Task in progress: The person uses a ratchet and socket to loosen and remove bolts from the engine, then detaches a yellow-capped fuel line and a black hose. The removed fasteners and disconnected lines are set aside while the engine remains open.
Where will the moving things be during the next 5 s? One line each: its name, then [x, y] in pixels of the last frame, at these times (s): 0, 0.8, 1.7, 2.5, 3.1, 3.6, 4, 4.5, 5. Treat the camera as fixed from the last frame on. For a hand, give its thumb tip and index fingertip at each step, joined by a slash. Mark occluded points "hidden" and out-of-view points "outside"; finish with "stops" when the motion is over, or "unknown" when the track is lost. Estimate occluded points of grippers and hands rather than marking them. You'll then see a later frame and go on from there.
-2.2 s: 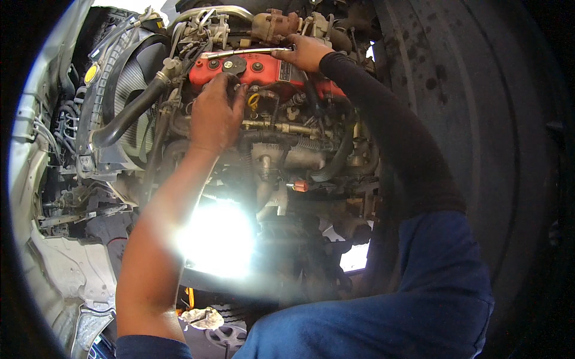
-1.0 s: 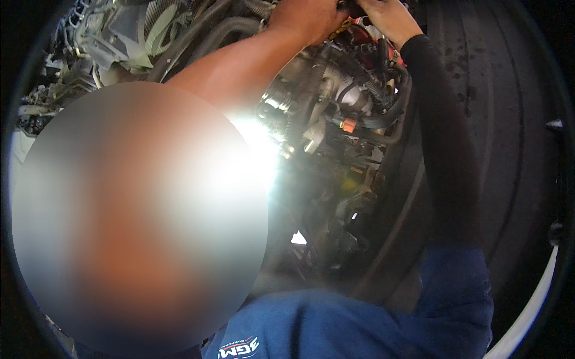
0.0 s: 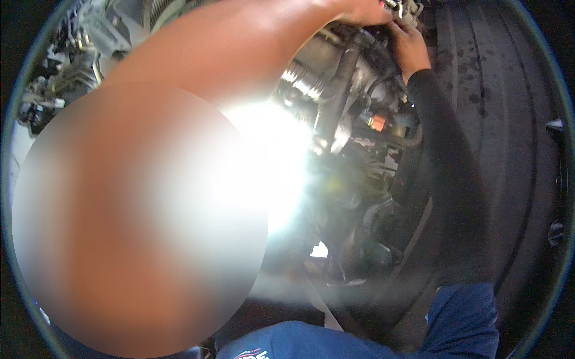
left hand: [386, 15]/[370, 6] [353, 39]/[338, 26] [358, 41]/[344, 39] [348, 31]/[340, 32] [345, 36]/[333, 35] [362, 48]/[335, 42] [361, 49]/[341, 40] [358, 51]/[336, 40] [357, 51]/[336, 41]
right hand: [388, 18]/[385, 15] [389, 25]/[384, 24] [384, 28]/[379, 29] [375, 28]/[373, 30] [374, 28]/[374, 31] [379, 27]/[380, 34] [375, 29]/[378, 27] [377, 23]/[378, 26] [377, 38]/[373, 32]

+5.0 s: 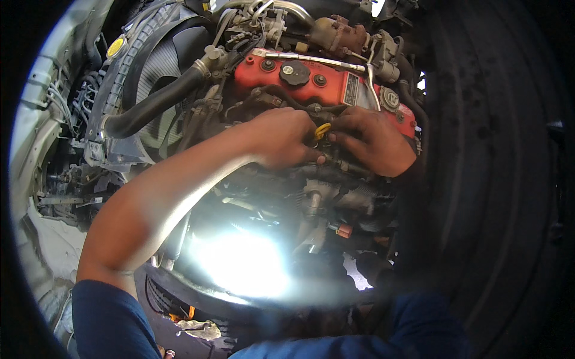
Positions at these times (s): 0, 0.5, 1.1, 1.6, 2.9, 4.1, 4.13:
left hand: [318, 161]/[300, 148] [320, 161]/[305, 148] [322, 160]/[310, 143] [305, 166]/[286, 150] [299, 173]/[299, 153] [309, 172]/[302, 154] [308, 173]/[301, 156]
right hand: [337, 137]/[334, 127] [336, 135]/[333, 121] [329, 135]/[332, 121] [346, 152]/[356, 146] [331, 154]/[337, 140] [342, 140]/[345, 133] [342, 141]/[345, 133]

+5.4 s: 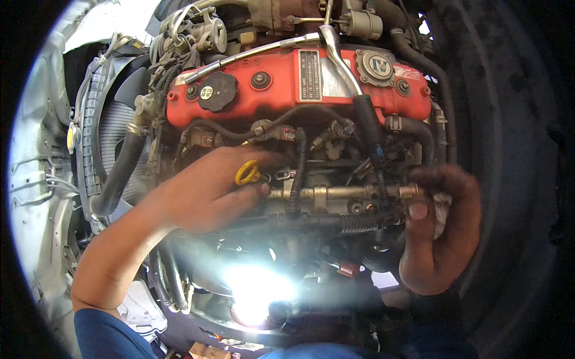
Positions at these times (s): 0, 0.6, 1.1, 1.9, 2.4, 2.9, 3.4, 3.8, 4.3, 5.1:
bent metal fuel line with end nuts: [420, 193] [404, 199] [408, 196] [403, 186] [406, 193] [406, 195] [436, 222] [441, 228] [455, 235] [458, 252]
left hand: [275, 195]/[281, 160] [273, 168]/[267, 164] [273, 169]/[273, 158] [275, 179]/[277, 163] [271, 188]/[274, 159] [272, 197]/[270, 172] [276, 203]/[285, 163] [274, 208]/[277, 165] [264, 215]/[273, 169] [257, 228]/[264, 172]
right hand: [411, 203]/[417, 176] [407, 208]/[407, 183] [409, 207]/[410, 182] [405, 191]/[406, 173] [407, 197]/[408, 178] [407, 201]/[408, 183] [461, 235]/[448, 197] [465, 243]/[451, 205] [440, 253]/[460, 226] [474, 255]/[458, 244]

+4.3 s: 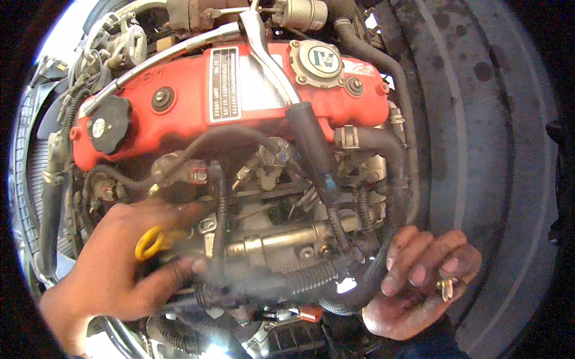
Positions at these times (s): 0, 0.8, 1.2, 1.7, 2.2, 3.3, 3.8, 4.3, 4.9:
bent metal fuel line with end nuts: [442, 280] [405, 277] [408, 284] [403, 300] [404, 324] [404, 267] [390, 187] hidden hidden
left hand: [193, 277]/[193, 216] [191, 291]/[182, 223] [195, 290]/[182, 219] [207, 268]/[205, 209] [204, 263]/[205, 213] [152, 255]/[161, 183] outside outside outside
right hand: [425, 306]/[446, 266] [467, 298]/[445, 286] [465, 296]/[442, 287] [449, 290]/[438, 273] [471, 288]/[435, 267] [433, 240]/[399, 215] [388, 196]/[384, 167] outside outside

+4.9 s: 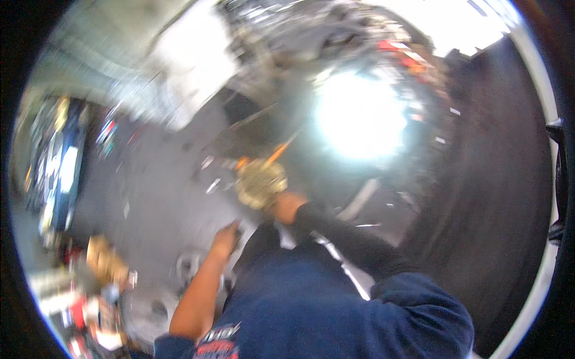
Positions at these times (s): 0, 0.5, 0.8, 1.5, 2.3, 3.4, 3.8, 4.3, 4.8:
chrome ratchet with extension and socket: [431, 70] [431, 70] [431, 70] [431, 73] [430, 45] [425, 43] [421, 45] [423, 51] [424, 45]
left hand: [237, 222]/[241, 231] [191, 235]/[193, 236] [190, 261]/[192, 262] [247, 128]/[236, 129] [379, 74]/[384, 61] [383, 76]/[389, 64] stops
right hand: [269, 213]/[276, 206] [365, 128]/[370, 119] [423, 79]/[432, 81] [431, 78]/[429, 77] [435, 50]/[430, 52] [431, 40]/[425, 42] [417, 31]/[415, 35] [416, 45]/[423, 49] [430, 42]/[421, 43]

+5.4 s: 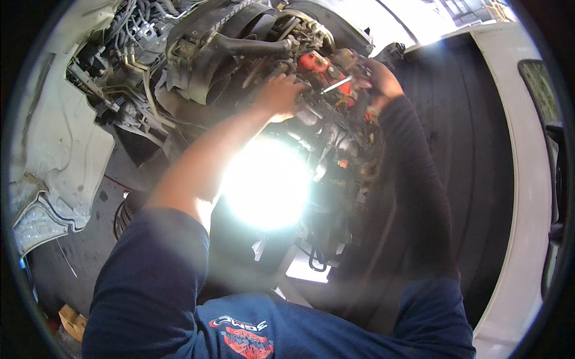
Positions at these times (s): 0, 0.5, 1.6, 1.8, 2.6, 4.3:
chrome ratchet with extension and socket: [358, 72] [366, 73] [357, 70] [357, 68] [357, 76] [399, 75]
left hand: [300, 107]/[306, 86] [299, 107]/[305, 86] [335, 109]/[319, 90] [314, 105]/[309, 85] [319, 100]/[316, 88] [350, 136]/[347, 114]
right hand: [360, 56]/[357, 59] [359, 84]/[347, 81] [348, 80]/[359, 75] [341, 77]/[347, 74] [353, 85]/[344, 69] [401, 74]/[397, 77]

